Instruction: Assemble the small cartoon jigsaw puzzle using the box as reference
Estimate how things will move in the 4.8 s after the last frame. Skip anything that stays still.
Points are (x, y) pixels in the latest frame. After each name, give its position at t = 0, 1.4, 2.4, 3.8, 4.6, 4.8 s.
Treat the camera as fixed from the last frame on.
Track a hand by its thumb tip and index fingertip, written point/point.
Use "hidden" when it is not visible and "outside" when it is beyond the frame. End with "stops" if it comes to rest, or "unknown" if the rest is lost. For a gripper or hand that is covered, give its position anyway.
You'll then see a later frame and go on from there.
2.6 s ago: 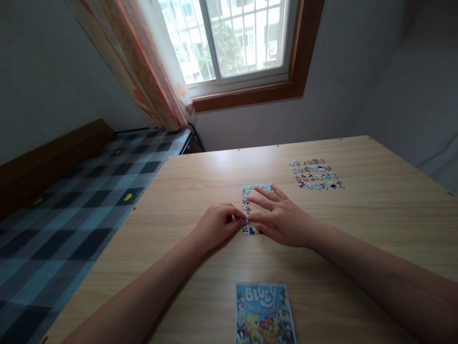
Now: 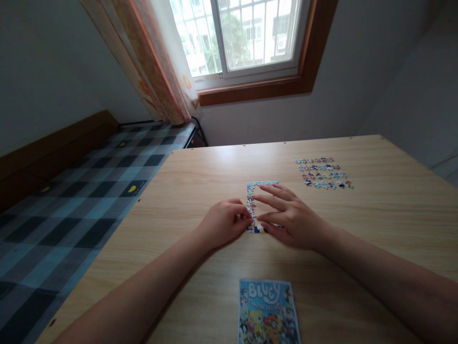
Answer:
left hand: (249, 221)/(251, 224) (242, 204)/(242, 208) (247, 218)/(249, 217) (250, 222)/(251, 220) (246, 210)/(245, 192) (247, 210)/(246, 192)
right hand: (263, 224)/(257, 223) (264, 222)/(253, 221) (261, 229)/(250, 223) (263, 231)/(252, 231) (275, 198)/(266, 186) (273, 199)/(266, 185)

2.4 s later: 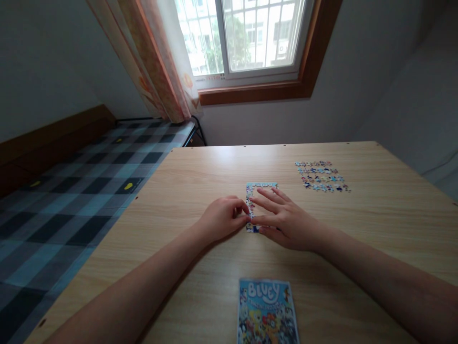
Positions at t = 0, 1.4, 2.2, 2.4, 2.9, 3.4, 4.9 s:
left hand: (246, 218)/(248, 217) (249, 222)/(250, 220) (246, 210)/(245, 193) (247, 210)/(246, 192) (246, 205)/(243, 188) (242, 198)/(235, 184) (155, 177)/(147, 175)
right hand: (261, 229)/(249, 223) (263, 231)/(252, 230) (275, 199)/(266, 187) (272, 200)/(265, 186) (269, 201)/(265, 184) (264, 201)/(264, 182) (354, 191)/(359, 177)

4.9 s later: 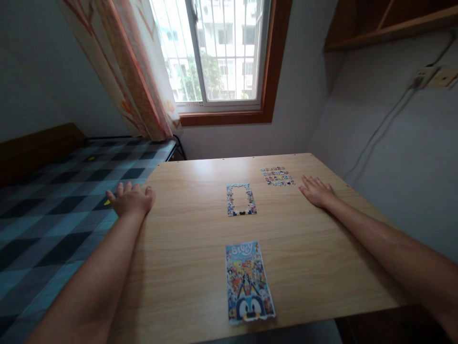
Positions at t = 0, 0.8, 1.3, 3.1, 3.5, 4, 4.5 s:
left hand: (149, 187)/(139, 187) (185, 185)/(174, 181) (190, 185)/(181, 180) (169, 179)/(173, 193) (172, 184)/(176, 194) (174, 183)/(176, 194) (176, 182)/(177, 194)
right hand: (300, 185)/(303, 177) (300, 182)/(300, 176) (304, 172)/(307, 168) (296, 177)/(292, 174) stops

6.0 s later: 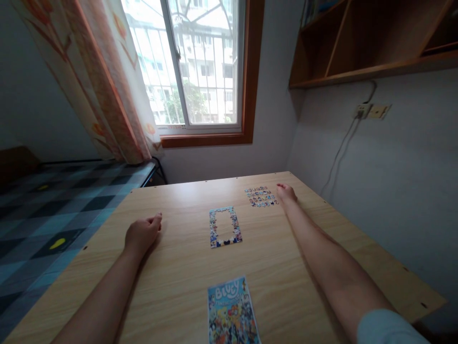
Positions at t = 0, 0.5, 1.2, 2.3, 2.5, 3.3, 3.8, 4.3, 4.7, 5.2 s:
right hand: (278, 189)/(275, 185) (272, 187)/(268, 184) (256, 204)/(253, 208) (267, 192)/(261, 190) (278, 189)/(273, 185) (285, 190)/(282, 183) (280, 190)/(277, 186) stops

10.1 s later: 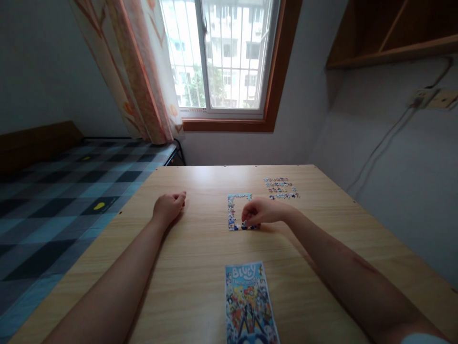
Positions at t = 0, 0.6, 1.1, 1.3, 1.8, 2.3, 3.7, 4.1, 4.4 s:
left hand: (186, 193)/(183, 207) (186, 193)/(183, 207) (186, 193)/(182, 207) (190, 195)/(187, 207) (233, 221)/(231, 205) (233, 222)/(230, 205) (225, 217)/(237, 211) (231, 215)/(234, 205) (231, 215)/(234, 209)
right hand: (246, 227)/(243, 224) (244, 222)/(239, 223) (247, 220)/(238, 219) (247, 219)/(245, 219) (246, 217)/(244, 219) (250, 199)/(245, 190) (246, 206)/(243, 194) (245, 205)/(243, 193) unknown

